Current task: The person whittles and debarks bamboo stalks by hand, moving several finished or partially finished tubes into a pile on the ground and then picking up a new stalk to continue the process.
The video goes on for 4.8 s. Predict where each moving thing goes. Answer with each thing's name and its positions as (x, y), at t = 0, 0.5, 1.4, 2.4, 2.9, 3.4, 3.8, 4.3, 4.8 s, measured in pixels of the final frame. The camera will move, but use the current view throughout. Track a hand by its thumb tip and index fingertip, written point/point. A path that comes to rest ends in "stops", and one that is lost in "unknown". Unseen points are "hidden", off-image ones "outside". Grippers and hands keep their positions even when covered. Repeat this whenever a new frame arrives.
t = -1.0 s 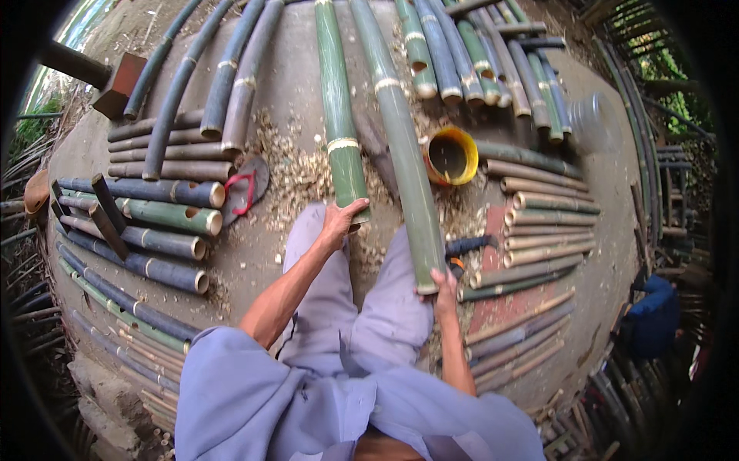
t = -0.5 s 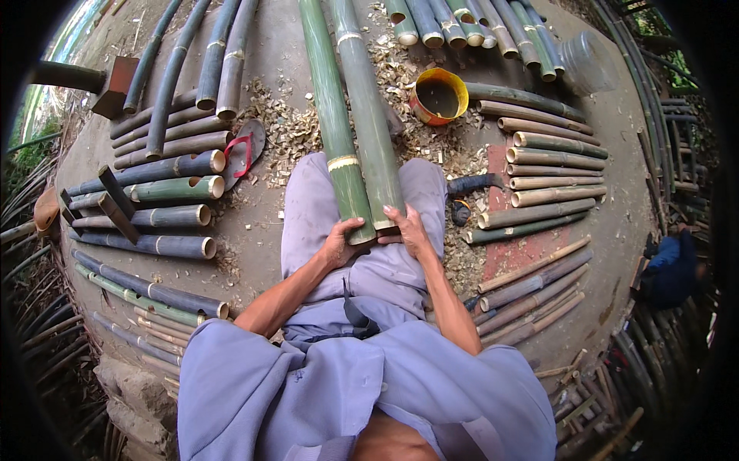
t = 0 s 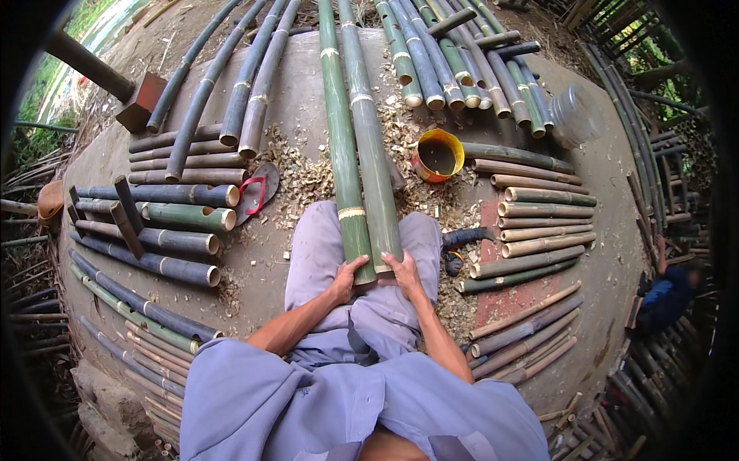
bright green bamboo pole: (342, 141) (343, 140) (342, 144) (342, 145) (341, 144) (341, 144) (342, 144) (321, 123) (295, 108)
left hand: (366, 257)/(373, 260) (366, 255)/(371, 260) (364, 253)/(372, 259) (362, 253)/(371, 260) (361, 252)/(371, 258) (360, 251)/(371, 258) (362, 252)/(372, 257) (316, 229)/(342, 237) (271, 203)/(287, 206)

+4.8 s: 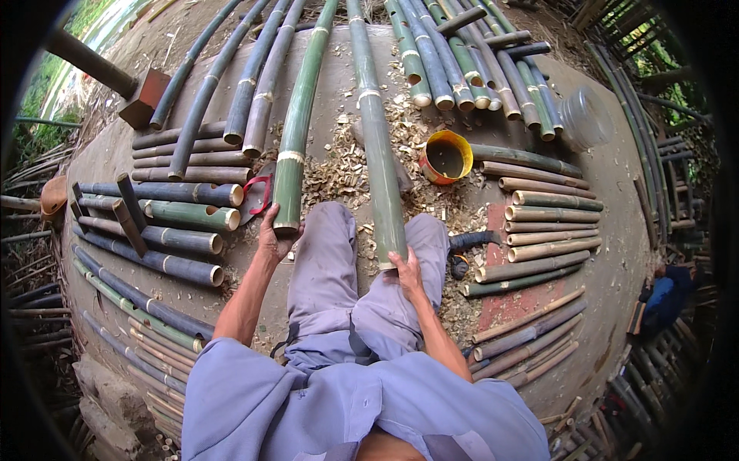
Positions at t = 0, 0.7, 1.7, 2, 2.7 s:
bright green bamboo pole: (299, 106) (301, 111) (288, 103) (294, 96) (351, 118)
gray-green bamboo pole: (376, 134) (375, 131) (367, 126) (364, 109) (384, 70)
left hand: (274, 204)/(291, 206) (313, 210)/(305, 208) (292, 192)/(286, 191) (294, 180)/(297, 186) (373, 275)/(363, 282)
right hand: (390, 253)/(396, 245) (393, 254)/(398, 248) (384, 252)/(396, 245) (381, 219)/(390, 216) (387, 239)/(378, 237)

